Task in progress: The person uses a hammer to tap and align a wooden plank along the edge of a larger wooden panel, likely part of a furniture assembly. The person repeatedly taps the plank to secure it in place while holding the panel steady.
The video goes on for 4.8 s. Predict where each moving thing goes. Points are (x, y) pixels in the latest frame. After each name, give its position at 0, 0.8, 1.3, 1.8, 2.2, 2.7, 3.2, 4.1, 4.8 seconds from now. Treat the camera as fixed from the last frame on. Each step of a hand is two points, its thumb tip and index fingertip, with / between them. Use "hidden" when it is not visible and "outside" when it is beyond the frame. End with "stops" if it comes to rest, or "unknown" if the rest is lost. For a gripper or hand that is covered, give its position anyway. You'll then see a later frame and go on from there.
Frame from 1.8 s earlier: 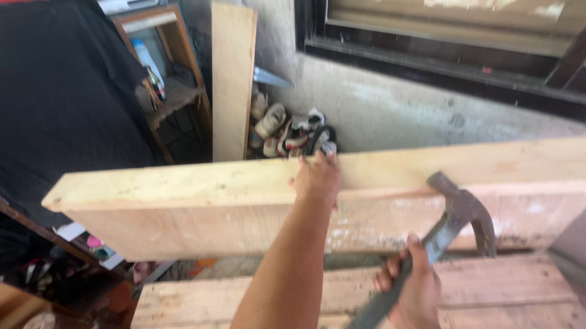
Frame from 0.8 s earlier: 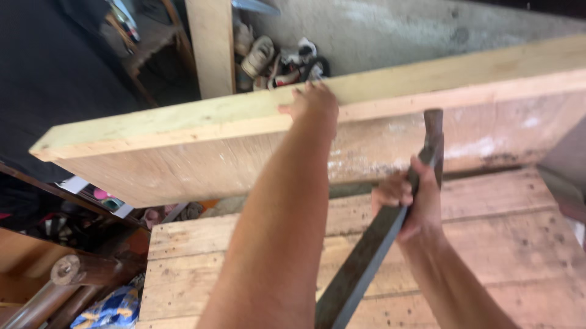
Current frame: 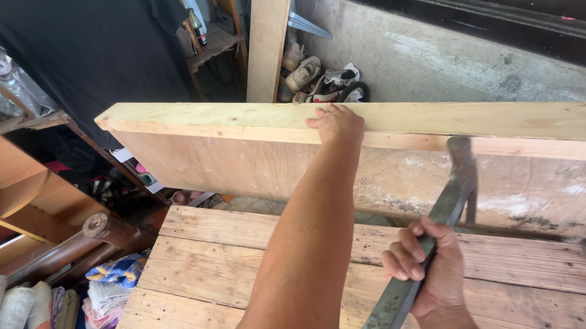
claw hammer with long metal tube handle: (436, 228) (423, 237) (416, 234) (427, 170) (384, 174) (349, 152) (339, 180) (362, 201) (341, 210)
left hand: (348, 123)/(337, 106) (347, 121)/(336, 104) (345, 145)/(340, 106) (351, 149)/(342, 106) (371, 108)/(342, 118) (370, 120)/(348, 121) (363, 104)/(341, 111) (255, 179)/(279, 175) (238, 165)/(269, 162)
right hand: (425, 220)/(421, 237) (420, 219)/(418, 232) (404, 234)/(405, 249) (405, 166)/(415, 191) (354, 150)/(379, 156) (385, 132)/(391, 123) (380, 160)/(372, 102) (356, 134)/(359, 103) (352, 154)/(355, 101)

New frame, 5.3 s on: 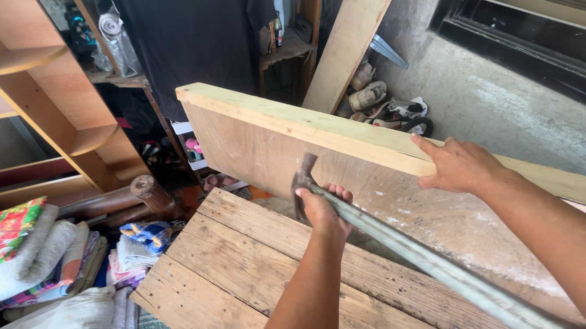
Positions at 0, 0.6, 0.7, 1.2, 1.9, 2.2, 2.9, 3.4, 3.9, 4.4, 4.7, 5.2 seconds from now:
claw hammer with long metal tube handle: (403, 245) (374, 227) (382, 220) (345, 244) (339, 245) (350, 224) (336, 221) (332, 201) (303, 229) (295, 232) (300, 233) (307, 171)
left hand: (297, 193)/(327, 188) (306, 177)/(315, 185) (313, 177)/(313, 185) (313, 174)/(308, 182) (277, 167)/(298, 177) (262, 178)/(285, 174) (262, 173)/(284, 167) (256, 167)/(274, 163) (260, 161)/(279, 159) (262, 160)/(279, 162) (262, 163)/(272, 163) (248, 166)/(263, 167)
right hand: (423, 185)/(415, 136) (426, 187)/(418, 137) (425, 187)/(418, 138) (428, 185)/(418, 138) (423, 180)/(416, 134) (425, 184)/(412, 135) (432, 188)/(419, 141) (435, 189)/(417, 138) (435, 188)/(416, 138) (429, 187)/(415, 138) (420, 181)/(417, 133) (424, 180)/(407, 133)

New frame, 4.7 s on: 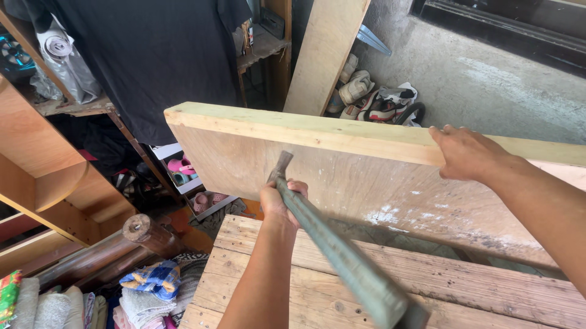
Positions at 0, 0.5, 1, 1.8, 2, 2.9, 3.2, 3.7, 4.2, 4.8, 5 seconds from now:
claw hammer with long metal tube handle: (331, 247) (320, 179) (294, 220) (292, 228) (297, 223) (290, 250) (281, 250) (264, 249) (286, 215) (280, 231) (281, 233)
left hand: (274, 180)/(286, 178) (257, 185)/(273, 183) (258, 180)/(272, 180) (259, 170)/(273, 172) (262, 167)/(275, 171) (271, 177)/(269, 182) (263, 178)/(260, 183) (261, 181)/(258, 188) (261, 173)/(259, 178) stops
right hand: (444, 173)/(431, 124) (448, 171)/(422, 126) (450, 171)/(424, 124) (435, 174)/(426, 124) (400, 162)/(380, 119) (367, 161)/(344, 119) (368, 161)/(344, 119) (368, 159)/(345, 117) (372, 153)/(349, 116) (364, 152)/(341, 116) (361, 152)/(337, 117)

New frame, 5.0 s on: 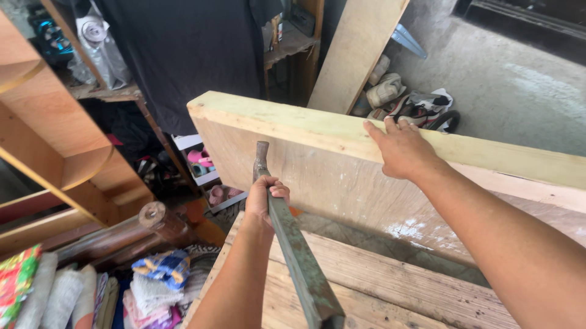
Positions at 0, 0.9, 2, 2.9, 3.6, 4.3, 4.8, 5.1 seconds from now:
claw hammer with long metal tube handle: (293, 242) (281, 206) (253, 204) (250, 190) (229, 191) (234, 195) (223, 203) (244, 201)
left hand: (275, 179)/(272, 183) (252, 162)/(249, 167) (236, 154)/(233, 158) (228, 154)/(229, 152) (221, 141)/(219, 145) (219, 151)/(217, 156) (214, 144)/(213, 150) (212, 158)/(216, 162)
right hand: (390, 162)/(367, 121) (363, 155)/(339, 113) (357, 157)/(333, 115) (339, 147)/(309, 112) (338, 150)/(308, 114) (326, 154)/(307, 114) (325, 158)/(307, 119) (317, 157)/(306, 116)

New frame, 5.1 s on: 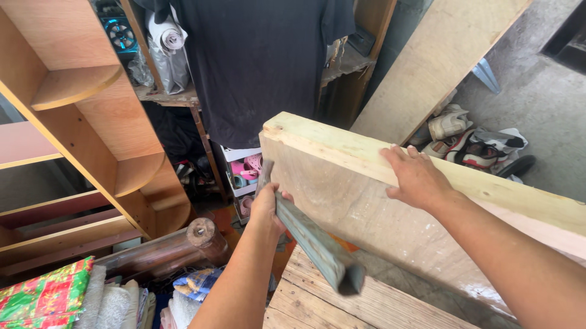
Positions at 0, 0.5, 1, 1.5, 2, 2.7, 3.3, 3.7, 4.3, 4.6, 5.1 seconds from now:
claw hammer with long metal tube handle: (305, 233) (298, 224) (285, 225) (295, 219) (296, 223) (288, 223) (306, 229) (314, 228) (314, 242) (331, 229) (328, 230)
left hand: (276, 185)/(277, 187) (283, 175)/(283, 174) (280, 173)/(280, 174) (284, 176)/(283, 176) (284, 180)/(281, 178) (286, 172)/(283, 172) (291, 180)/(289, 179) (292, 182)/(287, 183) (289, 195)/(286, 195) (305, 187)/(300, 188) (310, 189)/(305, 187)
right hand: (392, 195)/(383, 151) (393, 192)/(374, 150) (391, 190)/(372, 149) (394, 190)/(375, 148) (394, 189)/(375, 149) (395, 192)/(374, 150) (395, 191)/(374, 150) (395, 192)/(375, 150) (416, 192)/(382, 150) (425, 185)/(381, 152) (421, 183)/(380, 153)

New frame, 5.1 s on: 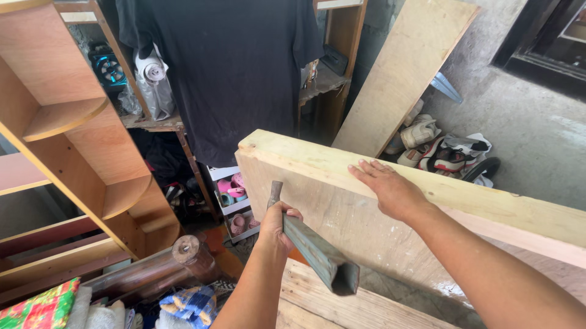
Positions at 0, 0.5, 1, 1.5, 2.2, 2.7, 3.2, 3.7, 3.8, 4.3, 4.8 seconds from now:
claw hammer with long metal tube handle: (307, 242) (306, 244) (306, 246) (281, 249) (291, 223) (281, 221) (277, 220) (275, 219) (273, 222) (286, 245) (291, 251)
left hand: (288, 204)/(284, 202) (290, 196)/(289, 198) (292, 198)/(289, 200) (275, 201)/(274, 200) (270, 196)/(267, 196) (267, 193)/(264, 192) (262, 191)/(258, 186) (261, 189)/(259, 187) (263, 187)/(261, 187) (272, 199)/(269, 198) (282, 203)/(279, 204)
right hand: (388, 193)/(349, 167) (383, 198)/(350, 168) (381, 210)/(349, 175) (391, 211)/(349, 179) (388, 213)/(348, 177) (388, 212)/(347, 176) (389, 211)/(348, 175) stops

